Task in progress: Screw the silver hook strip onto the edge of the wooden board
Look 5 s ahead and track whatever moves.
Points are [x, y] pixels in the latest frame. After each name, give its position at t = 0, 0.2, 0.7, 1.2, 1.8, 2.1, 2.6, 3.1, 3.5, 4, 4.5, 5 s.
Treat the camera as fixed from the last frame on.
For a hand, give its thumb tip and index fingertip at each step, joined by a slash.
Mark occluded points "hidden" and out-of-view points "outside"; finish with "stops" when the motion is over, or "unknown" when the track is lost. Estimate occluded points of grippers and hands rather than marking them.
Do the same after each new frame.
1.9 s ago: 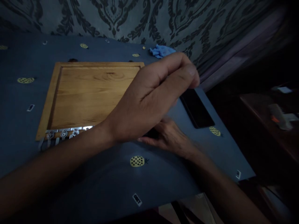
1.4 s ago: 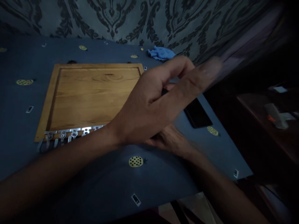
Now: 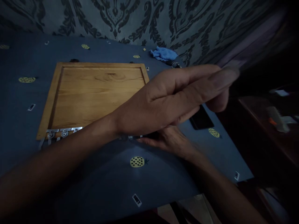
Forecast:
right hand: [138, 139]/[135, 123] [138, 140]/[136, 124] [138, 141]/[138, 126] [137, 140]/[135, 125] [138, 140]/[135, 123] [137, 139]/[135, 124] [137, 141]/[136, 126] [137, 141]/[138, 129] [137, 141]/[138, 128] [137, 140]/[137, 127] [137, 141]/[137, 126] [138, 139]/[135, 122]

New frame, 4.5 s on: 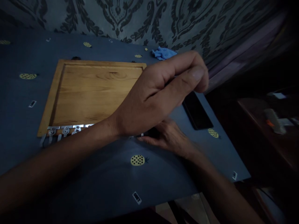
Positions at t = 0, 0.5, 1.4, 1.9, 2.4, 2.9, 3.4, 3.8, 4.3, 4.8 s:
yellow and black screwdriver: hidden hidden hidden hidden hidden hidden hidden hidden [158, 107] [164, 106]
left hand: [206, 65]/[205, 95] [216, 73]/[210, 105] [213, 84]/[227, 86] [203, 93]/[225, 97] [195, 69]/[196, 78] [230, 71]/[226, 96] [202, 76]/[212, 87] [205, 58]/[201, 79] [145, 143]/[136, 124] [141, 135]/[133, 124]
right hand: [138, 139]/[138, 125] [139, 137]/[136, 121] [139, 138]/[137, 123] [137, 138]/[135, 125] [138, 137]/[137, 127] [138, 138]/[136, 122] [142, 141]/[141, 122] [143, 113]/[147, 117] [145, 113]/[143, 106] [160, 109]/[152, 93]

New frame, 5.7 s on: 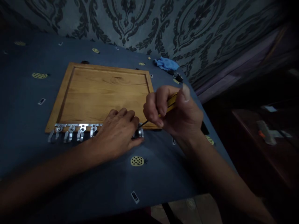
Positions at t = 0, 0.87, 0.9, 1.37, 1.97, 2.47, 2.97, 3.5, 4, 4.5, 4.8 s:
yellow and black screwdriver: [168, 105] [147, 125] [147, 125] [171, 110] [171, 105] [166, 108] [163, 108] [162, 108] [162, 110] [161, 104] [166, 105]
left hand: [143, 137]/[136, 126] [141, 136]/[134, 126] [142, 136]/[134, 126] [147, 106]/[149, 99] [177, 109]/[174, 108] [173, 116]/[166, 114] [168, 114]/[167, 113] [172, 118]/[167, 111] [167, 116]/[160, 117] [171, 113]/[177, 107] [205, 102]/[176, 118]
right hand: [183, 81]/[164, 114] [179, 69]/[169, 115] [179, 68]/[168, 113] [220, 103]/[153, 107] [142, 143]/[137, 116] [138, 140]/[138, 124] stops

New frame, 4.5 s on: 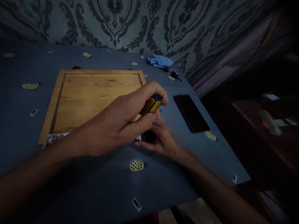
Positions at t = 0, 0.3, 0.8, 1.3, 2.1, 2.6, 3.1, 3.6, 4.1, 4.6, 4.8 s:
yellow and black screwdriver: [151, 106] [155, 107] [157, 107] [140, 78] [146, 101] [152, 107] [155, 109] [153, 108] [156, 109] [159, 107] [159, 107]
left hand: [162, 116]/[169, 109] [195, 102]/[167, 121] [198, 96]/[167, 128] unknown

